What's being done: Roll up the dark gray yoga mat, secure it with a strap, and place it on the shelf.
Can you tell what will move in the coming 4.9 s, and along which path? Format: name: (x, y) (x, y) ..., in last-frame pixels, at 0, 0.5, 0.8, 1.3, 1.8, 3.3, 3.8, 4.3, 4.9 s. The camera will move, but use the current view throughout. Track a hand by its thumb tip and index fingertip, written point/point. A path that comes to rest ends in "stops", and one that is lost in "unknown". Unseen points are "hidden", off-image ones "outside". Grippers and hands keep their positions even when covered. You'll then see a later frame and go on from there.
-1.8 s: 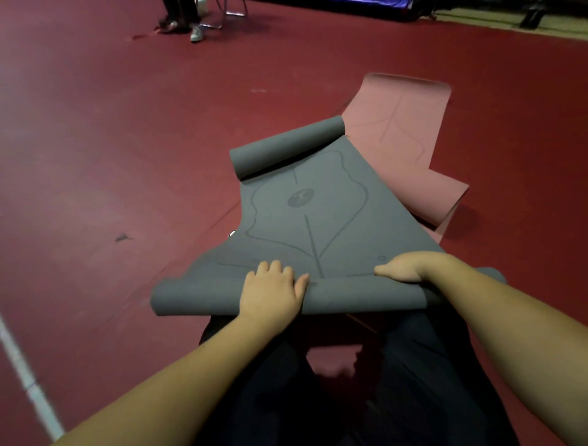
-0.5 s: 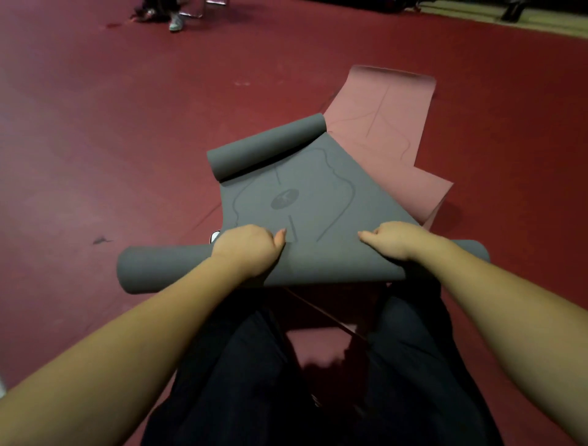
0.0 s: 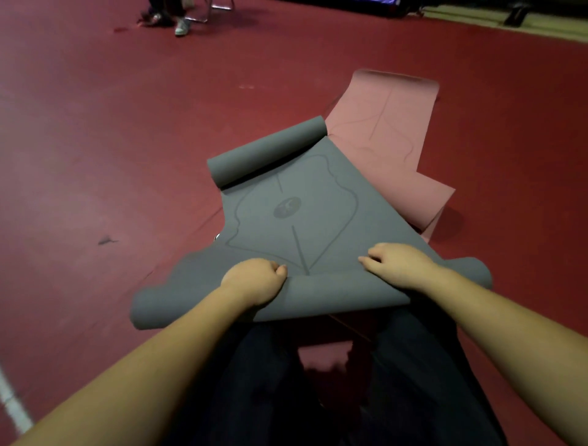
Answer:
left hand: (280, 263)/(274, 277) (278, 263)/(269, 272) (285, 270)/(267, 288) (285, 241)/(263, 261) (280, 261)/(268, 265) (287, 259)/(274, 266) (284, 245)/(276, 261) (296, 253)/(272, 266) (296, 255)/(277, 268)
right hand: (359, 258)/(375, 269) (358, 269)/(379, 278) (355, 253)/(371, 268) (356, 240)/(368, 243) (354, 267)/(374, 274) (352, 254)/(365, 263) (348, 258)/(370, 271) (345, 242)/(362, 249) (350, 251)/(366, 263)

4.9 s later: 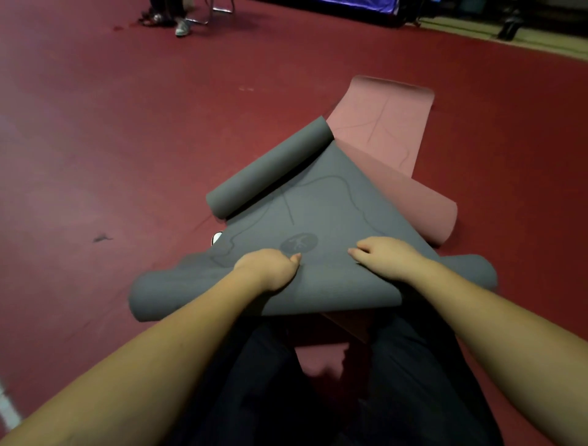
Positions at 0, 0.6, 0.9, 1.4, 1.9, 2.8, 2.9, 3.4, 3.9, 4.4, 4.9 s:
dark gray yoga mat: (308, 246) (306, 240) (308, 237) (311, 238) (309, 245) (314, 239) (314, 237) (316, 249) (314, 244) (317, 241) (326, 265)
left hand: (297, 252)/(278, 265) (292, 245)/(279, 256) (291, 250)/(273, 264) (293, 241)/(270, 259) (291, 250)/(272, 260) (296, 258)/(272, 272) (297, 249)/(273, 261) (297, 250)/(276, 271) (299, 243)/(280, 248) (297, 250)/(272, 264) (306, 255)/(283, 276)
right hand: (349, 250)/(364, 261) (351, 259)/(367, 267) (351, 248)/(366, 261) (346, 241)/(361, 247) (346, 248)/(362, 260) (339, 242)/(356, 253) (340, 239)/(358, 247) (342, 245)/(353, 256) (341, 254)/(362, 260) (340, 237)/(358, 247) (350, 258)/(360, 264)

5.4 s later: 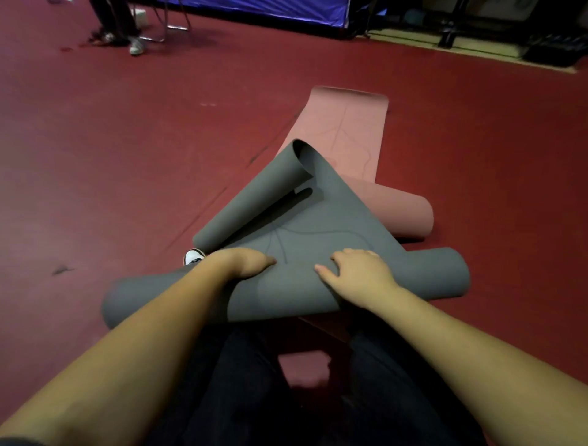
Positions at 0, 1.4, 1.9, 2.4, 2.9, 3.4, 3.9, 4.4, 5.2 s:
dark gray yoga mat: (289, 262) (301, 276) (295, 268) (299, 262) (310, 274) (310, 278) (302, 273) (309, 268) (318, 276)
left hand: (275, 256)/(262, 259) (273, 256)/(259, 274) (278, 253)/(270, 262) (282, 270)/(261, 263) (278, 313)/(277, 249) (291, 260)/(283, 259) (289, 235)/(279, 247) (280, 312)/(282, 250) (289, 300)/(300, 254)
right hand: (317, 264)/(339, 268) (316, 258)/(326, 266) (314, 261)/(338, 260) (314, 248)/(336, 253) (320, 242)/(332, 251) (336, 236)/(349, 250) (330, 245)/(349, 252) (330, 235)/(346, 245) (339, 236)/(353, 249)

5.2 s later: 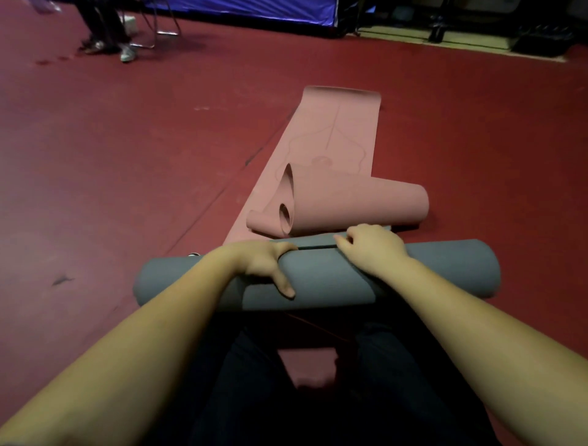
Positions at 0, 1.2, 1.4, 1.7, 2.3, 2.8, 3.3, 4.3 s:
dark gray yoga mat: (317, 274) (325, 274) (326, 281) (323, 272) (321, 267) (325, 264) (326, 279) (324, 267)
left hand: (289, 299)/(299, 254) (294, 306)/(292, 241) (292, 314)/(294, 248) (290, 298)/(296, 248) (294, 296)/(284, 247) (280, 299)/(283, 238) (285, 322)/(293, 256) (280, 319)/(277, 256)
right hand: (336, 234)/(350, 246) (334, 232)/(350, 242) (331, 243)/(339, 251) (334, 236)/(353, 249) (328, 237)/(350, 242) (333, 225)/(355, 234) (334, 245)/(346, 247) (320, 231)/(342, 243)

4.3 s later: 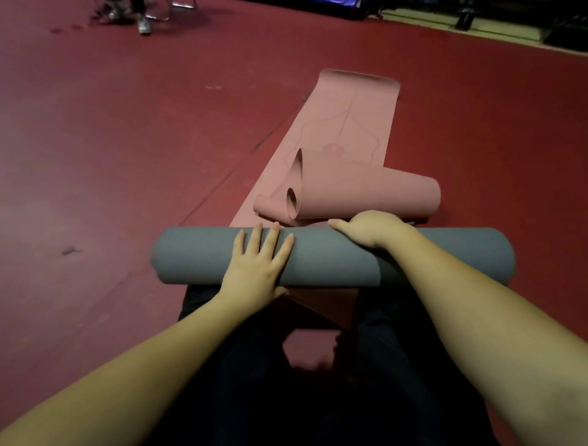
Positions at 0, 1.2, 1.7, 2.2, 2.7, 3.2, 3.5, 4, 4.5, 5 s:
left hand: (283, 305)/(284, 242) (284, 282)/(296, 239) (287, 297)/(278, 243) (276, 293)/(280, 231) (280, 308)/(287, 239) (284, 278)/(288, 232) (275, 306)/(274, 246) (268, 304)/(275, 236) (279, 301)/(286, 232) (289, 224)/(279, 203)
right hand: (330, 219)/(351, 233) (334, 235)/(351, 239) (328, 220)/(349, 235) (331, 216)/(346, 225) (332, 229)/(343, 239) (326, 228)/(344, 237) (322, 219)/(340, 231) (329, 219)/(348, 229) (343, 213)/(347, 204) (345, 214)/(349, 214)

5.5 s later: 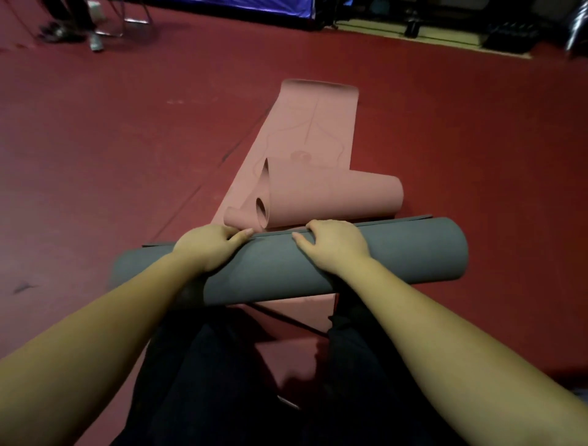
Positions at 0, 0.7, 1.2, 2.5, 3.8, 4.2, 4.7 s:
dark gray yoga mat: (289, 265) (283, 265) (281, 263) (458, 253) (473, 250) (458, 255) (432, 248)
left hand: (251, 229)/(244, 240) (272, 206)/(263, 214) (298, 216)/(275, 225) (441, 182)/(462, 195) (484, 189)/(493, 199) (461, 201)/(459, 198) (439, 192)/(434, 189)
right hand: (296, 233)/(312, 234) (297, 234)/(306, 229) (343, 284)/(319, 294) (521, 231)/(491, 226) (520, 199)/(507, 202) (505, 206)/(489, 209) (480, 198)/(471, 201)

